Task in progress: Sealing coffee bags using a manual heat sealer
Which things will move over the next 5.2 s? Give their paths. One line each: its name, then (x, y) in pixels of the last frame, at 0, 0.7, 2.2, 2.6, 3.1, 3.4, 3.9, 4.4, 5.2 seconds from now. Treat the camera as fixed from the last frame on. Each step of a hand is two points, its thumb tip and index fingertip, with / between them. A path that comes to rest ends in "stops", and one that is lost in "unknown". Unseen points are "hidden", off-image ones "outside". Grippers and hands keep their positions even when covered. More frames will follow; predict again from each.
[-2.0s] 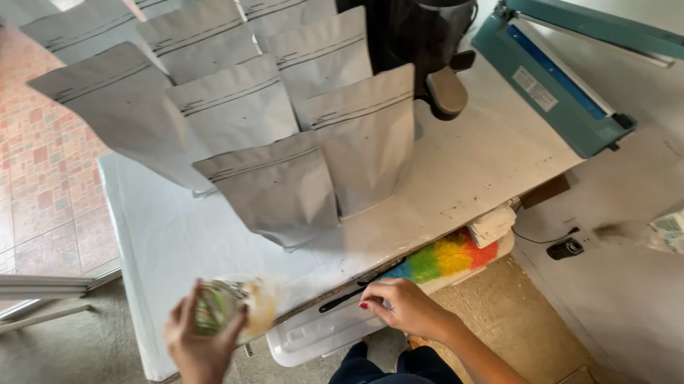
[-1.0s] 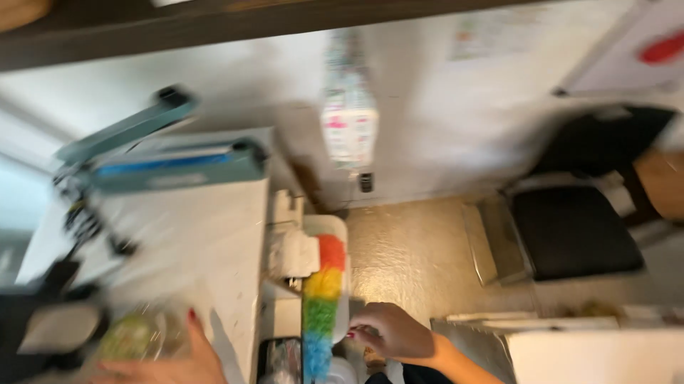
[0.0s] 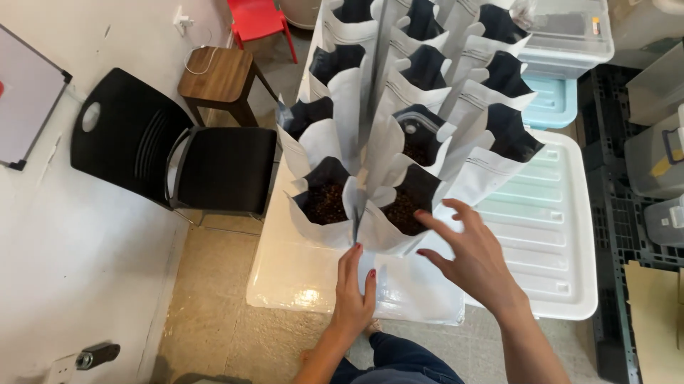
white coffee bag: (398, 211) (424, 255) (438, 271) (439, 268) (421, 313) outside outside outside outside
left hand: (370, 272)/(362, 248) (392, 277)/(392, 285) (423, 280)/(423, 280) (418, 269)/(398, 259) (402, 300)/(405, 296) (284, 369)/(284, 356) outside outside outside
right hand: (424, 249)/(426, 219) (446, 276)/(447, 273) (452, 274)/(453, 278) (460, 264)/(477, 245) (440, 298)/(430, 303) (310, 367)/(324, 365) outside outside outside

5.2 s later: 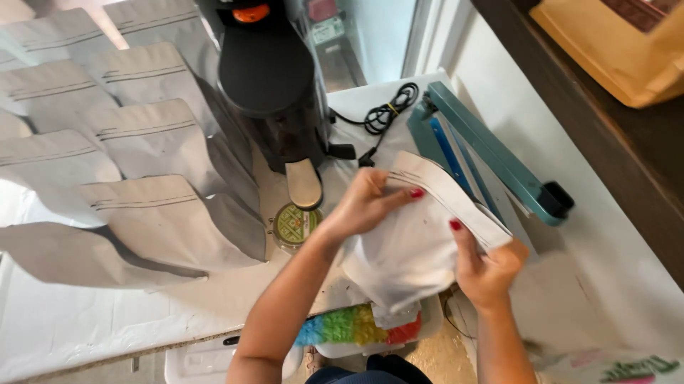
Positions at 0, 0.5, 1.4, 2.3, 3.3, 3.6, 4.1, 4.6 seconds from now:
glass jar with green lid: (297, 227) (297, 227) (297, 227) (297, 227) (289, 211) (287, 207) (323, 220) (383, 179)
white coffee bag: (417, 240) (388, 221) (424, 262) (417, 230) (428, 224) (428, 224) (456, 237) (465, 245)
left hand: (422, 198)/(422, 202) (386, 187)/(391, 185) (488, 234)/(481, 230) (454, 190)/(447, 174) (303, 237)/(256, 216) (313, 222)/(263, 195) (336, 239)/(310, 216) (390, 204)/(371, 174)
right hand: (453, 229)/(462, 228) (418, 219)/(427, 220) (479, 261)/(480, 256) (480, 212)/(468, 212) (487, 223)/(480, 208) (488, 222)/(480, 208) (522, 237)/(508, 226) (536, 247)/(526, 236)

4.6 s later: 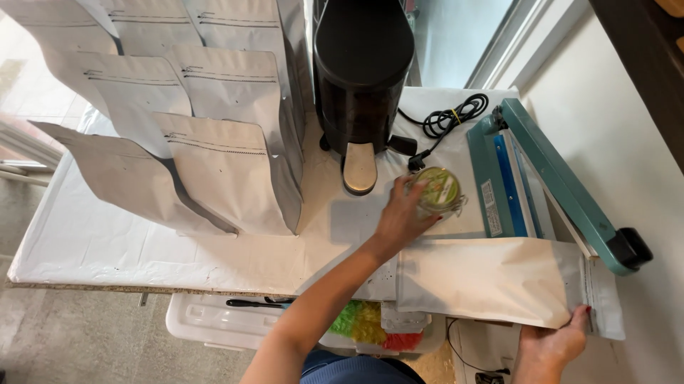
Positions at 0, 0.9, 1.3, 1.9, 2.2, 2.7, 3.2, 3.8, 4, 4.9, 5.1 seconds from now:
glass jar with green lid: (436, 192) (438, 137) stops
white coffee bag: (504, 281) (448, 230) (452, 223) (443, 228) (450, 231) (451, 221) (447, 222) (438, 225) (437, 224) (449, 237) (453, 236)
teal heat sealer: (531, 187) (531, 187) (531, 187) (531, 187) (531, 187) (531, 187) (531, 187) (531, 187) (531, 200) (513, 210) (518, 205)
left hand: (438, 219)/(427, 184) (502, 217)/(491, 177) (506, 214)/(492, 214) (499, 213)/(493, 214) (496, 216)/(490, 218) (497, 211)/(492, 213) (494, 206)/(492, 210) (491, 207)/(489, 210) (492, 206)/(487, 209) (499, 213)/(496, 213) (503, 213)/(499, 212)
right hand: (587, 304)/(576, 289) (524, 238)/(507, 231) (516, 238)/(498, 239) (518, 266)/(502, 270) (519, 279)/(523, 257) (489, 251)/(498, 235) (488, 260)/(502, 240) (653, 247)/(647, 249) (610, 209)/(604, 196) (520, 235)/(561, 218) (525, 233)/(568, 216)

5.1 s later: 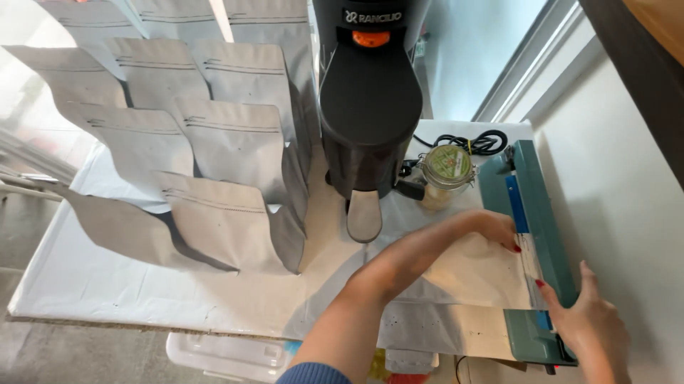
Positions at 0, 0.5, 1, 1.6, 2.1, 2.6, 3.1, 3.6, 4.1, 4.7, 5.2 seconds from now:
white coffee bag: (462, 272) (456, 266) (433, 268) (457, 302) (466, 279) (461, 258) (453, 262) (452, 257) (453, 260) (453, 264) (452, 265)
teal heat sealer: (531, 243) (544, 244) (549, 246) (549, 246) (549, 246) (549, 246) (549, 246) (549, 246) (542, 239) (525, 238) (533, 242)
left hand: (515, 252)/(511, 250) (498, 225)/(479, 226) (417, 241)/(418, 243) (454, 273)/(440, 228) (493, 236)/(476, 239) (516, 233)/(500, 231) (509, 235)/(495, 234) (511, 233)/(504, 236) (513, 236)/(505, 238) (517, 241)/(503, 242) (524, 247)/(510, 244)
right hand: (539, 282)/(586, 264) (623, 280)/(666, 264) (402, 305)/(454, 260) (482, 302)/(468, 322) (525, 288)/(504, 281) (546, 278)/(524, 269) (530, 329)/(515, 345) (676, 289)/outside (587, 262)/(599, 255) (543, 274)/(590, 260) (550, 282)/(589, 265)

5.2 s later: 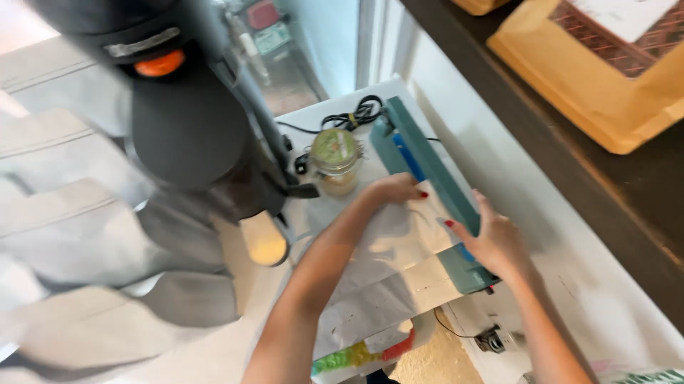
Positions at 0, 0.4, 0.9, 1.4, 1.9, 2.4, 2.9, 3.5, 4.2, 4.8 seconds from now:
white coffee bag: (379, 240) (387, 247) (319, 345) outside outside outside outside outside outside outside
left hand: (429, 197)/(420, 197) (411, 191)/(406, 199) (308, 261)/(306, 277) (213, 327)/(224, 347) (217, 348)/(219, 375) outside (295, 372)/(255, 317) (303, 381)/(298, 372) outside outside
right hand: (449, 227)/(474, 196) (502, 200)/(518, 177) (403, 272)/(399, 255) (301, 300)/(305, 300) (193, 350)/(198, 353) outside/(285, 381) (351, 352)/(348, 323) (336, 371)/(332, 367) outside outside

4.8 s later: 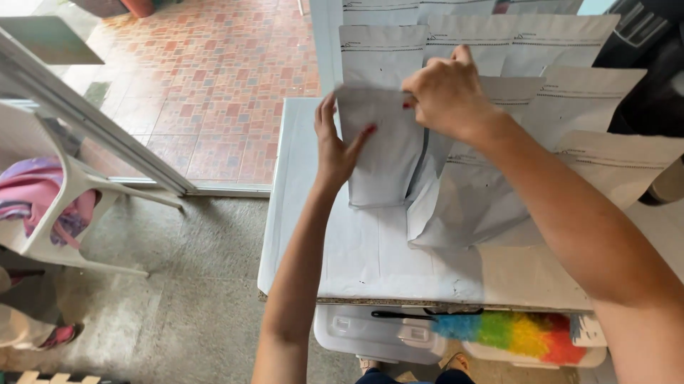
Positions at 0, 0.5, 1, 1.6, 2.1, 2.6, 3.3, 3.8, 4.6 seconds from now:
white coffee bag: (382, 144) (421, 132) hidden hidden hidden hidden hidden hidden hidden
left hand: (370, 130)/(345, 106) (406, 231)/(399, 222) (591, 333)/(604, 331) (670, 294)/outside (666, 288)/(670, 283) (677, 289)/(679, 286) outside outside outside
right hand: (432, 98)/(429, 109) (485, 162)/(488, 153) (648, 324)/(667, 312) outside outside outside outside outside outside

